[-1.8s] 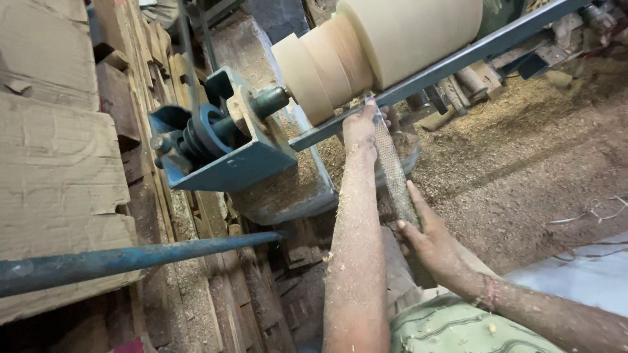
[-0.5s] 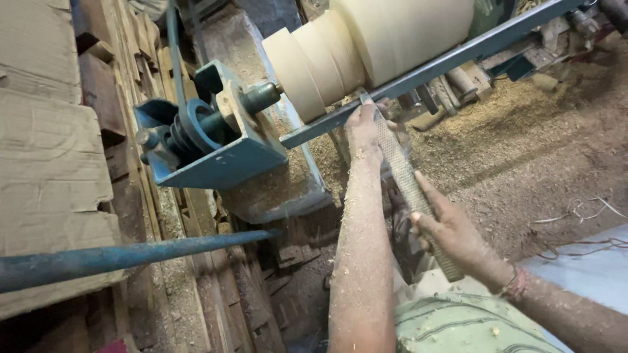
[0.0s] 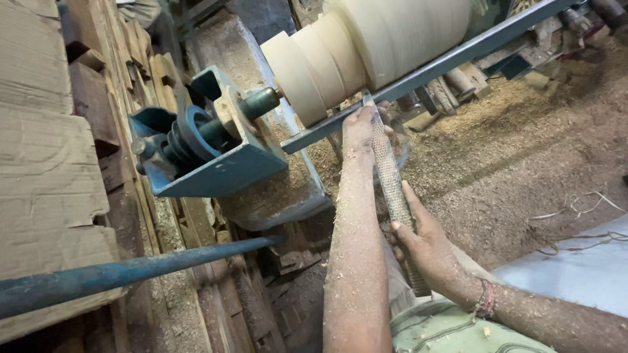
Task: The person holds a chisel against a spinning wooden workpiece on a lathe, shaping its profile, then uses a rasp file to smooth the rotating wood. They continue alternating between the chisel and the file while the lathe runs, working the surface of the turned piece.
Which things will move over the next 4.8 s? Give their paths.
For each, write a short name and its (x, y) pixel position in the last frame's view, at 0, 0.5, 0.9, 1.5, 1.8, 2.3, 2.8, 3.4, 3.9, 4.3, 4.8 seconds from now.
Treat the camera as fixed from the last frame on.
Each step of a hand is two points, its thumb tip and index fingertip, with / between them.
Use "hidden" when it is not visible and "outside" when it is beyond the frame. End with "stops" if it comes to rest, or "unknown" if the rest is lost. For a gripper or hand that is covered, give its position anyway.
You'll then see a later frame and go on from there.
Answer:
long metal rasp with chisel tip: (394, 194) (386, 195) (395, 190) (457, 157) (463, 144) (445, 155) (406, 186) (408, 184) (399, 190) (387, 192) (381, 191)
right hand: (392, 228)/(405, 183) (381, 227)/(399, 183) (391, 226)/(405, 180) (470, 182)/(458, 139) (481, 167)/(461, 127) (468, 179)/(454, 138) (414, 218)/(419, 175) (415, 217)/(421, 173) (400, 222)/(410, 178) (386, 227)/(401, 184) (377, 224)/(395, 181)

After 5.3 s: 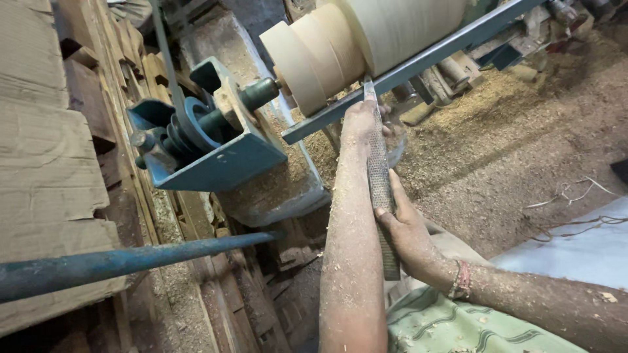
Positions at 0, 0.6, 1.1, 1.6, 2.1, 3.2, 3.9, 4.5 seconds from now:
long metal rasp with chisel tip: (380, 179) (369, 182) (371, 180) (412, 173) (446, 151) (400, 175) (438, 151) (427, 156)
left hand: (369, 96)/(383, 111) (366, 97)/(379, 110) (365, 97)/(378, 111) (373, 97)/(378, 107) (372, 92)/(380, 99) (362, 95)/(372, 102) stops
right hand: (377, 212)/(390, 169) (362, 213)/(378, 173) (366, 215)/(381, 176) (417, 202)/(424, 159) (461, 176)/(452, 135) (411, 201)/(416, 161) (452, 175)/(440, 133) (445, 181)/(436, 141)

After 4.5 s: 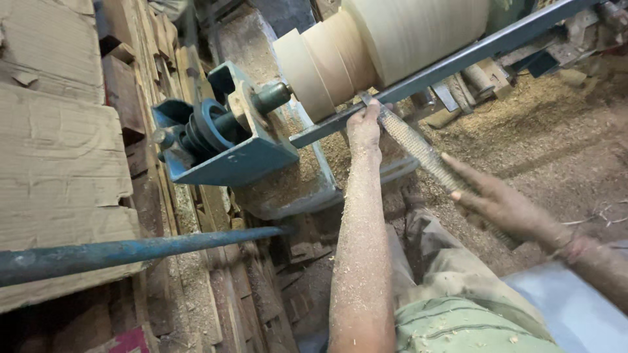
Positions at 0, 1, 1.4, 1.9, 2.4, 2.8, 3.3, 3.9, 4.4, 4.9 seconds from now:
long metal rasp with chisel tip: (438, 170) (439, 172) (451, 165) (446, 164) (433, 174) (448, 164) (460, 153) (419, 181) (399, 191) (415, 184)
left hand: (375, 101)/(386, 105) (372, 104)/(385, 108) (371, 102)/(385, 107) (370, 106)/(384, 110) (367, 104)/(382, 109) (367, 104)/(381, 106) (368, 101)/(382, 105) (371, 104)/(383, 107) (376, 96)/(387, 105) (380, 106)/(396, 118)
right hand: (452, 198)/(447, 155) (451, 200)/(445, 154) (461, 187)/(450, 145) (461, 189)/(449, 148) (447, 202)/(441, 159) (461, 187)/(449, 145) (473, 174)/(458, 137) (429, 212)/(431, 168) (397, 217)/(411, 178) (416, 213)/(425, 173)

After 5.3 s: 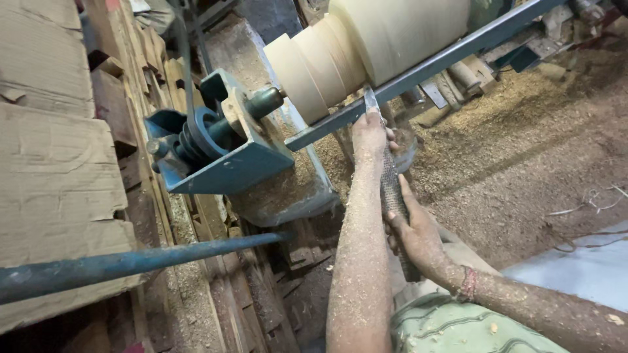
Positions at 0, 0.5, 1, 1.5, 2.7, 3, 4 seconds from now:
long metal rasp with chisel tip: (390, 184) (419, 178) (455, 153) (418, 176) (397, 183) (427, 176) (434, 164)
left hand: (372, 108)/(385, 119) (378, 104)/(393, 113) (378, 100)/(396, 99) (376, 108)/(393, 116) (376, 104)/(389, 117) (379, 102)/(396, 111) (377, 102)/(393, 107)
right hand: (391, 217)/(404, 175) (424, 208)/(430, 164) (469, 175)/(457, 136) (427, 210)/(430, 166) (395, 214)/(412, 170) (428, 206)/(435, 160) (448, 195)/(445, 148)

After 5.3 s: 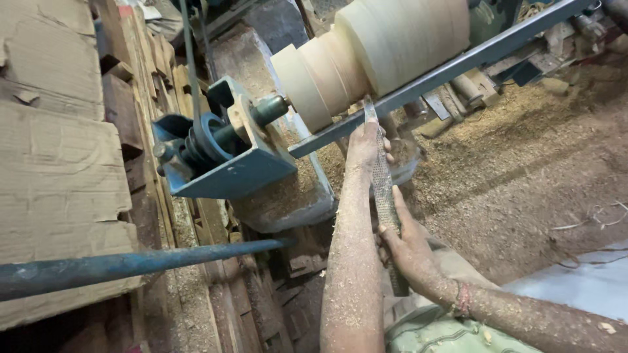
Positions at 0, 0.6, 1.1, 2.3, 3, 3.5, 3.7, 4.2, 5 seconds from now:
long metal rasp with chisel tip: (384, 195) (421, 188) (445, 171) (379, 197) (434, 183) (458, 160) (442, 166) (395, 193) (446, 167)
left hand: (371, 118)/(383, 133) (380, 115)/(395, 124) (380, 113)/(397, 116) (373, 117)/(385, 132) (381, 113)/(389, 123) (379, 110)/(388, 114) (378, 111)/(385, 115) (371, 117)/(382, 122) (377, 110)/(386, 117)
right hand: (380, 229)/(398, 186) (426, 219)/(433, 173) (463, 201)/(452, 157) (373, 231)/(392, 190) (439, 213)/(440, 168) (472, 185)/(458, 145) (460, 193)/(449, 150) (398, 224)/(409, 183) (460, 193)/(450, 150)

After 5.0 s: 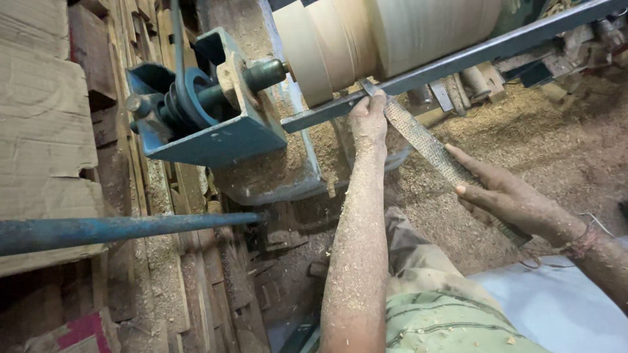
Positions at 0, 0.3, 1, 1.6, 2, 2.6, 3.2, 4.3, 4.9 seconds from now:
long metal rasp with chisel tip: (442, 162) (449, 156) (409, 178) (442, 161) (443, 156) (386, 184) (409, 180) (379, 182) (365, 179)
left hand: (379, 92)/(387, 100) (376, 92)/(384, 98) (373, 96)/(384, 104) (373, 92)/(383, 96) (370, 90)/(379, 100) (368, 99)/(378, 106) (382, 102)/(394, 113) (383, 106)/(390, 119) (376, 110)/(382, 127)
right hand: (453, 191)/(449, 145) (461, 181)/(453, 140) (415, 212)/(422, 167) (451, 186)/(445, 142) (453, 181)/(447, 141) (389, 215)/(405, 176) (408, 211)/(420, 167) (370, 217)/(392, 176) (357, 215)/(379, 172)

